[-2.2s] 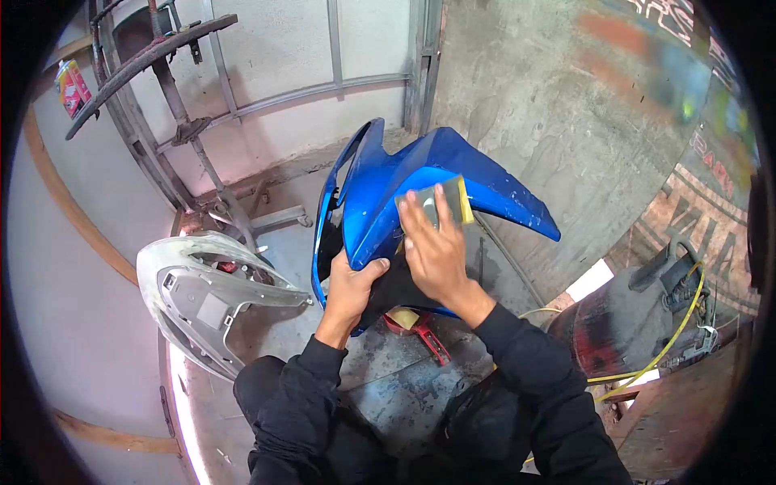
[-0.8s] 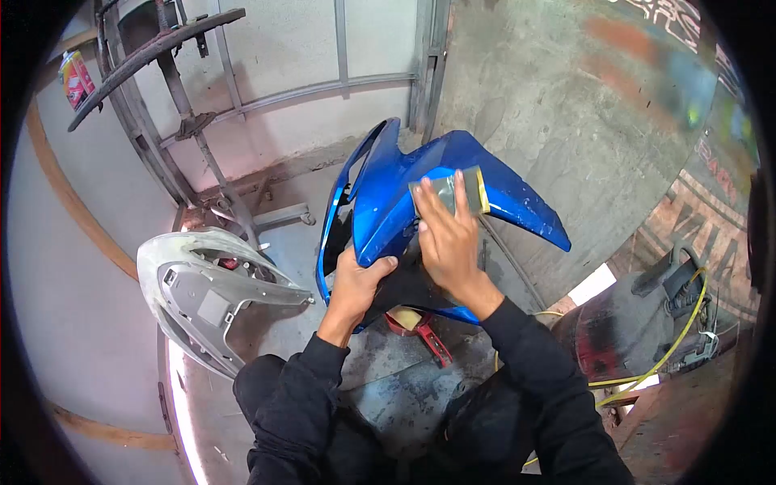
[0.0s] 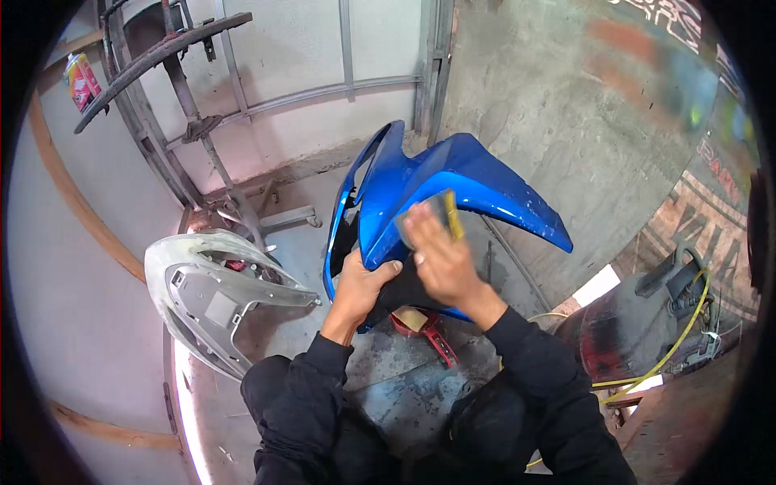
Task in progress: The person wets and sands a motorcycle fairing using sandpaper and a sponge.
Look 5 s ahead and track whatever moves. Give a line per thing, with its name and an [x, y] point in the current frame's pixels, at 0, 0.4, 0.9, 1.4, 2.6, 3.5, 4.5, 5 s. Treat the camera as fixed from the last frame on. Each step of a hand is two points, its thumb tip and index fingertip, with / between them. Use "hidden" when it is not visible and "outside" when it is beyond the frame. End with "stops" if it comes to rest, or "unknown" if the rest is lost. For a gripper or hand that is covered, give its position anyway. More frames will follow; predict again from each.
gray sandpaper with yellow backing: [433, 218] [439, 193] [443, 209] [426, 207] [430, 213] [463, 203] [418, 229] [442, 195]
right hand: [422, 251]/[410, 217] [427, 234]/[412, 200] [431, 243]/[420, 210] [421, 239]/[406, 209] [416, 242]/[405, 207] [446, 225]/[446, 190] [402, 265]/[383, 235] [425, 232]/[412, 200]

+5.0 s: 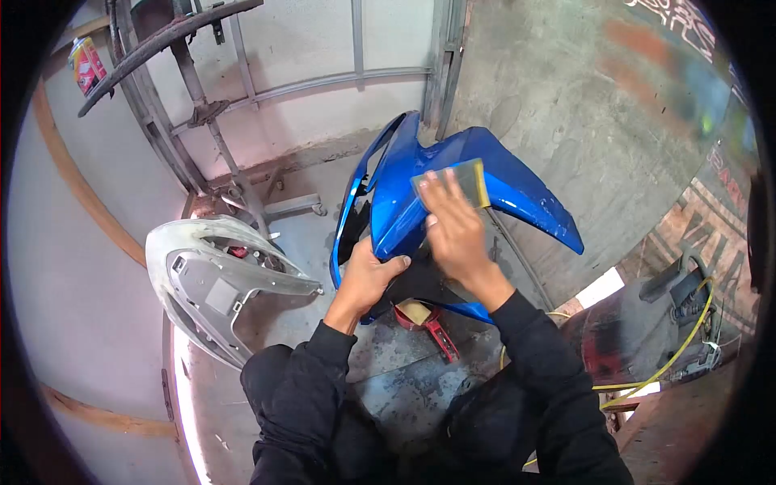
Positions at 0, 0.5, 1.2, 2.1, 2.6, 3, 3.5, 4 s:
gray sandpaper with yellow backing: [453, 187] [439, 218] [462, 182] [456, 194] [456, 206] [460, 197] [453, 216] [429, 232]
right hand: [435, 224]/[423, 191] [422, 255]/[404, 224] [442, 219]/[430, 186] [438, 227]/[427, 192] [435, 236]/[424, 202] [437, 225]/[431, 188] [432, 246]/[420, 212] [413, 266]/[392, 234]

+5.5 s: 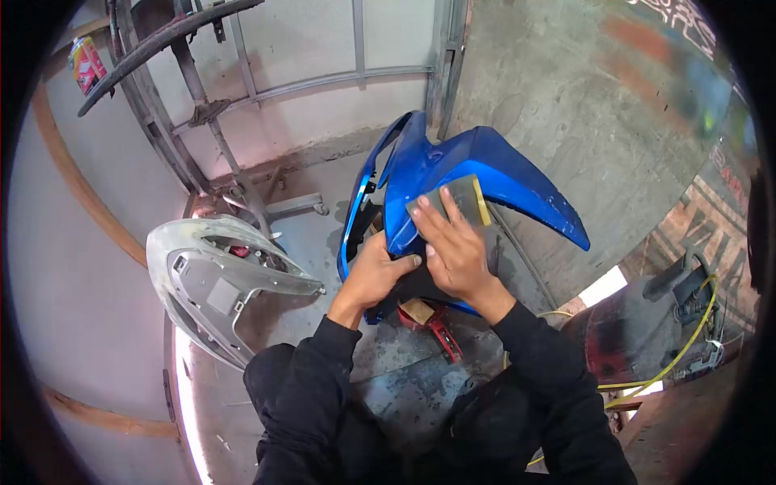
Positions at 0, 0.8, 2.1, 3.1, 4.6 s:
gray sandpaper with yellow backing: [452, 205] [453, 214] [432, 227] [468, 202] [475, 189]
right hand: [432, 245]/[415, 214] [431, 253]/[416, 220] [420, 265]/[396, 234] [445, 235]/[434, 200] [452, 221]/[442, 187]

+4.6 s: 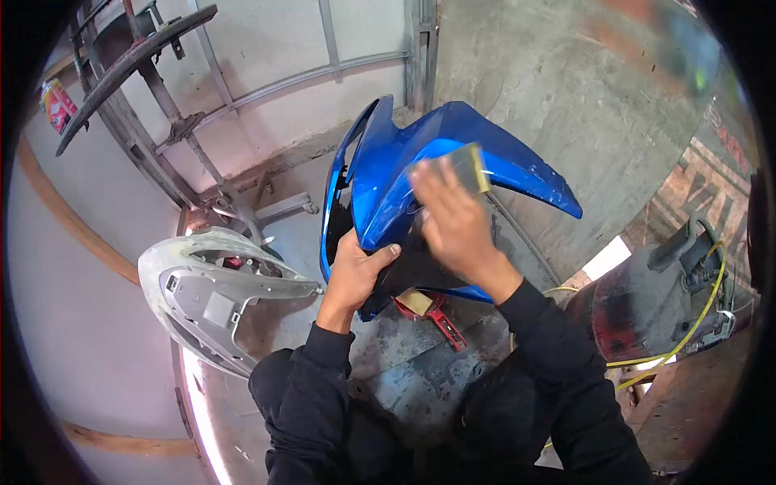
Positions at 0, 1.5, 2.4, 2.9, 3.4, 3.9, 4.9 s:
gray sandpaper with yellow backing: [452, 172] [462, 171] [427, 221] [435, 223] stops
left hand: [398, 248]/[395, 221] [400, 247]/[397, 221] [403, 242]/[405, 213] [407, 242]/[414, 214] [402, 249]/[419, 216] [411, 240]/[417, 208] [408, 242]/[416, 216]
right hand: [432, 209]/[416, 175] [438, 202]/[438, 163] [413, 260]/[384, 237] [414, 264]/[387, 237] stops

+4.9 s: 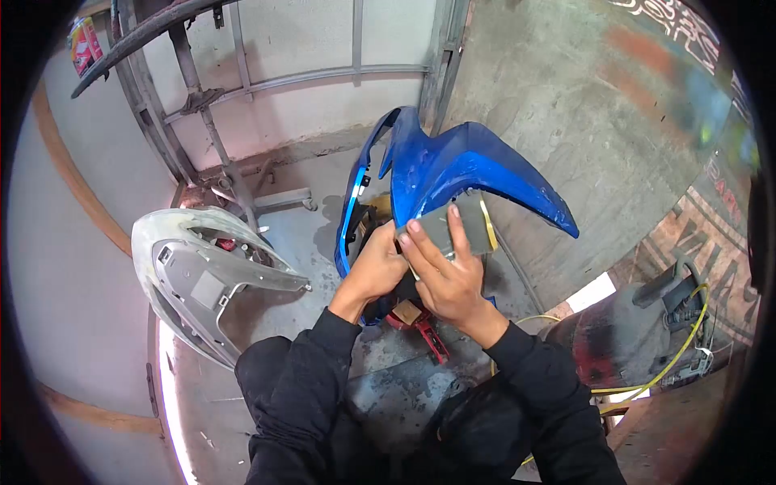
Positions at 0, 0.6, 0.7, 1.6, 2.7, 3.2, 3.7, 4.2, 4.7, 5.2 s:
gray sandpaper with yellow backing: [451, 228] [462, 235] [454, 230] [460, 211] [545, 201] [489, 186] [483, 179] [479, 177] [479, 181] [447, 216]
left hand: [418, 248]/[429, 225] [418, 244]/[428, 214] [418, 247]/[430, 217] [416, 245]/[422, 223] [390, 221]/[403, 213] [403, 233]/[412, 223] [409, 240]/[418, 232] [419, 249]/[426, 240] [417, 249]/[423, 242] [418, 264]/[418, 245]
right hand: [425, 268]/[406, 237] [435, 270]/[416, 240] [430, 270]/[409, 237] [442, 248]/[421, 209] [518, 215]/[522, 177] [458, 210]/[457, 172] [456, 206]/[446, 169] [459, 204]/[445, 173] [461, 214]/[441, 182] [422, 253]/[401, 230]

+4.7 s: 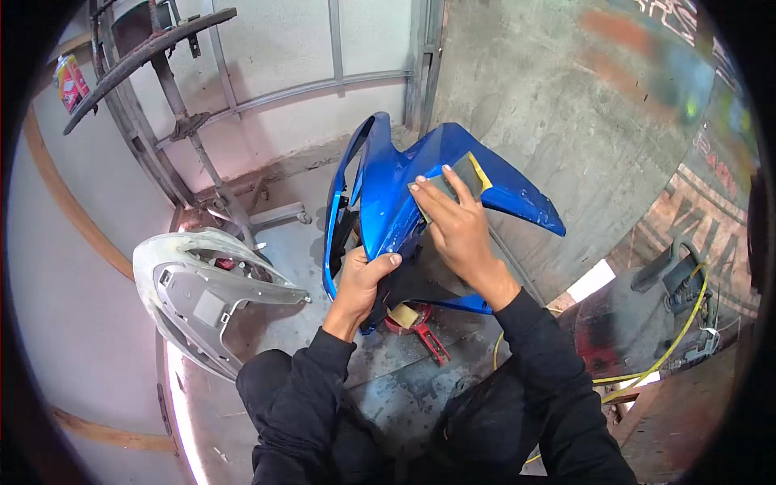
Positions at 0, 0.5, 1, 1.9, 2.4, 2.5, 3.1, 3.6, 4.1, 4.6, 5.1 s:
blue motorcycle fairing: [412, 173] [411, 174] [411, 172] [416, 175] [411, 174] [411, 174] [413, 174] [415, 162] [417, 142] [413, 139] [416, 149]
gray sandpaper with yellow backing: [453, 183] [423, 220] [427, 205] [456, 180] [419, 229] [416, 233] [435, 232] [445, 229] hidden hidden hidden
left hand: [397, 255]/[403, 248] [401, 270]/[400, 251] [399, 271]/[398, 247] [402, 273]/[401, 246] [396, 270]/[398, 248] [398, 266]/[400, 245] [386, 233]/[401, 223] [406, 242]/[401, 212] [431, 261]/[418, 225] [429, 273]/[428, 236] [327, 212]/[289, 160]
right hand: [439, 217]/[415, 188] [402, 259]/[378, 239] [410, 240]/[384, 224] [432, 210]/[415, 184] [395, 265]/[373, 247] [394, 273]/[372, 258] [412, 232]/[413, 220] [416, 235]/[430, 209] [392, 244]/[443, 201] [407, 244]/[455, 189] [460, 245]/[478, 172]

